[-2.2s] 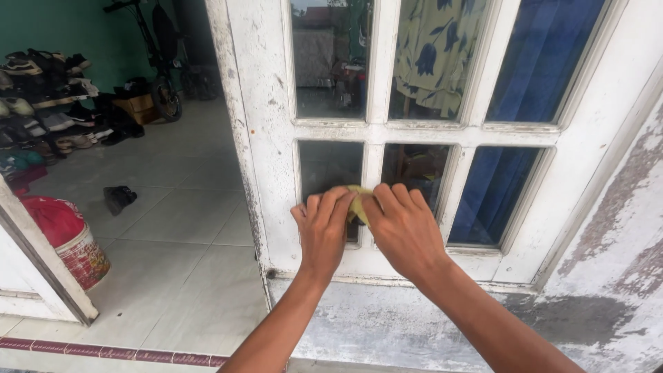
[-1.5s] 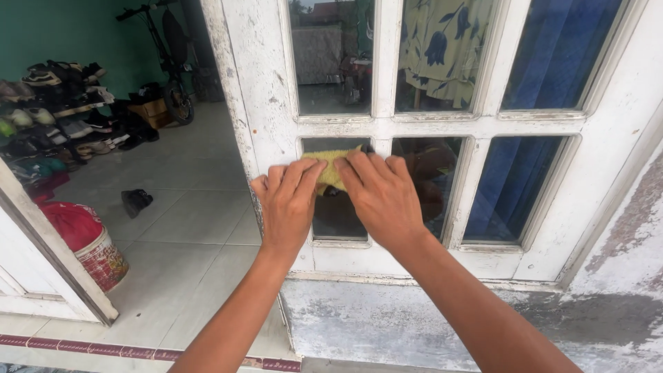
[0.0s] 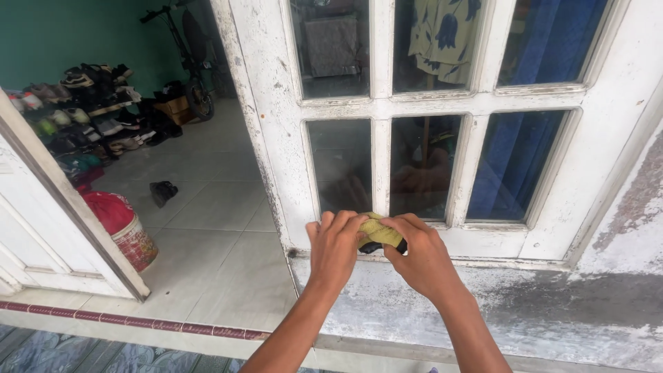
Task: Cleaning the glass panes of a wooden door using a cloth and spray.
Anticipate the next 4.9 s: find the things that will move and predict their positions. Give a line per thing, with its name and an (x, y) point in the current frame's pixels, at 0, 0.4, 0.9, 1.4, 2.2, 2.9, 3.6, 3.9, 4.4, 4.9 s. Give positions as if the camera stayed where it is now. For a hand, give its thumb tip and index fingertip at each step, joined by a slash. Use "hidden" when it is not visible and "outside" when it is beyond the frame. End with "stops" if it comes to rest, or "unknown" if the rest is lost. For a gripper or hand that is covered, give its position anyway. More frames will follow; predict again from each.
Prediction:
yellow cloth with black trim: (378, 234) (378, 254) (322, 196) (329, 150) (295, 223) (361, 182) (359, 159) (337, 158) (363, 254) (392, 264)
left hand: (363, 235)/(366, 220) (358, 242)/(346, 254) (310, 178)/(299, 175) (356, 144)/(350, 126) (314, 232)/(318, 217) (357, 160)/(353, 159) (367, 141)/(363, 129) (340, 143)/(335, 127) (366, 236)/(365, 225) (400, 237)/(403, 232)
right hand: (386, 250)/(383, 222) (393, 265)/(386, 240) (421, 234)/(419, 214) (430, 225)/(426, 212) (424, 227)/(420, 218) (420, 227)/(415, 215) (427, 229)/(422, 220) (424, 230)/(420, 221) (427, 230)/(422, 220) (419, 237)/(415, 212)

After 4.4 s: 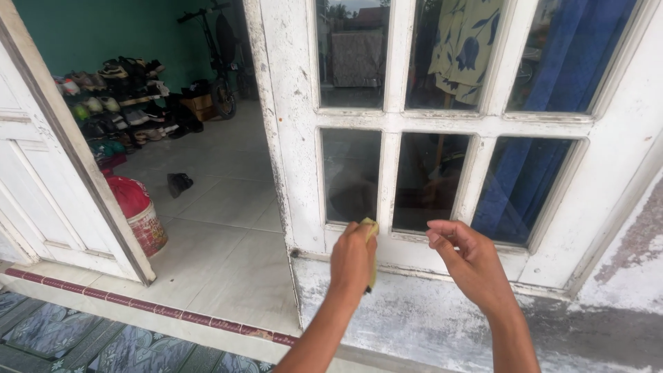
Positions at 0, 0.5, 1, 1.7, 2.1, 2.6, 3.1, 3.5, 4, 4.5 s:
yellow cloth with black trim: (368, 254) (394, 265) (446, 269) (367, 206) (342, 182) (347, 150) (346, 166) (342, 145) (360, 140) (372, 150)
left hand: (373, 237)/(372, 226) (403, 239)/(408, 235) (438, 239)/(437, 239) (351, 203)/(344, 195) (358, 193)/(341, 163) (371, 150)/(338, 121) (367, 174)/(340, 144) (370, 138)/(335, 134) (372, 145)/(366, 129) (380, 164)/(379, 143)
right hand: (432, 236)/(429, 227) (423, 241)/(421, 218) (463, 230)/(455, 225) (379, 207)/(376, 197) (377, 195)/(383, 172) (453, 215)/(446, 204) (457, 214)/(446, 206) (471, 217)/(460, 208) (475, 226)/(463, 217) (472, 226)/(459, 213)

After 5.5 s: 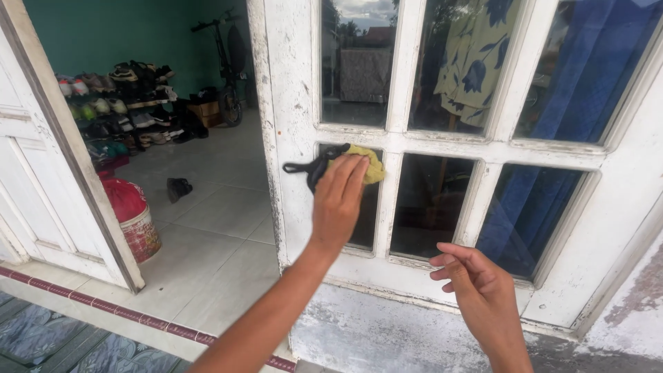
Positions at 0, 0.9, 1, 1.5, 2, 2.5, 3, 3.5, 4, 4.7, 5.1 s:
yellow cloth with black trim: (352, 167) (338, 255) (331, 255) (344, 228) (354, 157) (344, 186) (360, 218) (335, 250) (358, 256) (348, 227) (328, 160)
left hand: (358, 178)/(358, 155) (337, 258)/(340, 239) (335, 258)/(336, 236) (350, 229)/(346, 214) (360, 154)/(345, 142) (349, 188)/(338, 172) (364, 213)/(364, 197) (329, 245)/(338, 232) (357, 237)/(352, 234) (337, 205)/(325, 186) (318, 172)/(319, 151)
right hand: (450, 260)/(440, 249) (466, 266)/(452, 252) (467, 266)/(453, 251) (471, 267)/(459, 253) (468, 267)/(455, 253) (469, 264)/(455, 248) (477, 261)/(463, 248) (491, 268)/(478, 256) (466, 273)/(453, 259) (369, 222)/(381, 196) (336, 184)/(331, 153)

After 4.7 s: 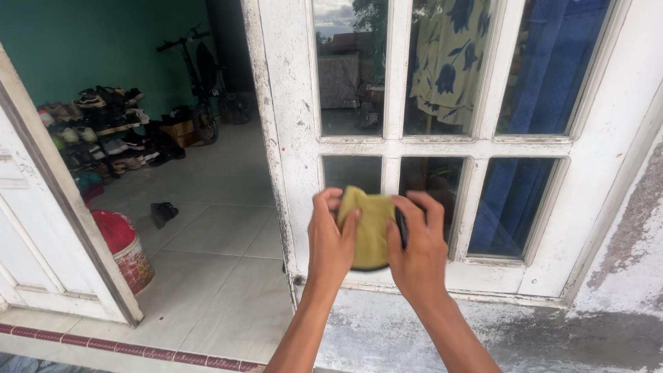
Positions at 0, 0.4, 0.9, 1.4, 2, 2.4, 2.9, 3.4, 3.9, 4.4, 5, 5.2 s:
yellow cloth with black trim: (369, 228) (342, 167) (359, 212) (346, 174) (342, 220) (350, 171) (367, 252) (336, 174) (342, 184) (356, 232) (331, 221) (333, 263)
left hand: (356, 209)/(341, 192) (333, 180)/(333, 159) (355, 220)/(359, 201) (306, 218)/(316, 204) (313, 221)/(316, 214) (314, 230)/(319, 211) (315, 225)/(319, 213) (309, 220)/(312, 208) (300, 221)/(306, 209) stops
right hand: (389, 222)/(399, 196) (351, 189)/(345, 160) (381, 233)/(371, 206) (359, 188)/(346, 162) (348, 234)/(342, 224) (362, 186)/(356, 157) (386, 271)/(383, 248) (345, 184)/(333, 163) (341, 193)/(333, 178) (373, 236)/(363, 223) (336, 228)/(331, 208) (347, 263)/(343, 256)

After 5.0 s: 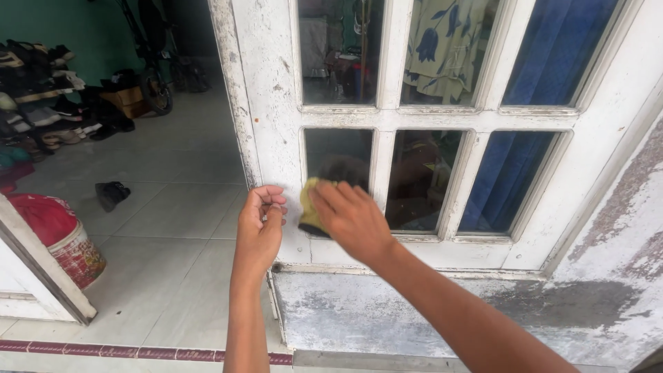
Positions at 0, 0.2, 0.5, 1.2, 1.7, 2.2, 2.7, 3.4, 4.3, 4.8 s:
yellow cloth with black trim: (314, 205) (317, 251) (323, 229) (342, 159) (338, 175) (325, 211) (340, 228) (332, 170) (377, 201) (324, 230)
left hand: (278, 206)/(283, 193) (278, 208)/(284, 193) (277, 205)/(280, 190) (279, 210)/(285, 196) (273, 210)/(279, 196) (273, 208)/(280, 196) (284, 211)/(293, 201) (330, 151)/(314, 145) (377, 204)/(375, 183) (321, 237)/(316, 231)
right hand: (320, 213)/(315, 191) (333, 251)/(328, 243) (370, 230)/(368, 227) (350, 160)/(346, 148) (348, 188)/(343, 169) (338, 212)/(324, 201) (352, 232)/(346, 215) (466, 205)/(470, 178) (490, 201)/(480, 189) (470, 209)/(461, 198)

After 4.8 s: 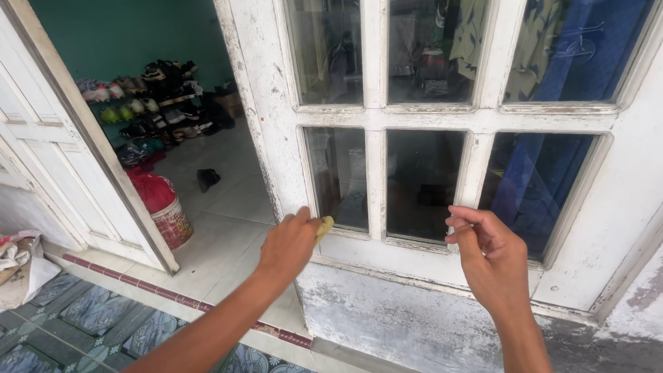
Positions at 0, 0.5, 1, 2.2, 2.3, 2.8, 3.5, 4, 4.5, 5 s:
yellow cloth with black trim: (322, 228) (360, 239) (350, 156) (355, 217) (350, 185) (345, 248) (355, 187) (326, 160) (333, 150) (345, 241)
left hand: (317, 234)/(315, 227) (359, 237)/(357, 225) (353, 147)/(340, 133) (359, 211)/(352, 199) (351, 179)/(342, 169) (347, 238)/(344, 227) (361, 185)/(347, 174) (316, 158)/(308, 143) (331, 145)/(316, 132) (344, 237)/(349, 229)
right hand: (459, 224)/(452, 211) (459, 223)/(451, 209) (456, 222)/(448, 210) (453, 215)/(447, 206) (454, 213)/(447, 205) (451, 215)/(443, 207) (453, 215)/(446, 208) (452, 216)/(445, 207) (449, 220)/(441, 212) (447, 225)/(439, 216)

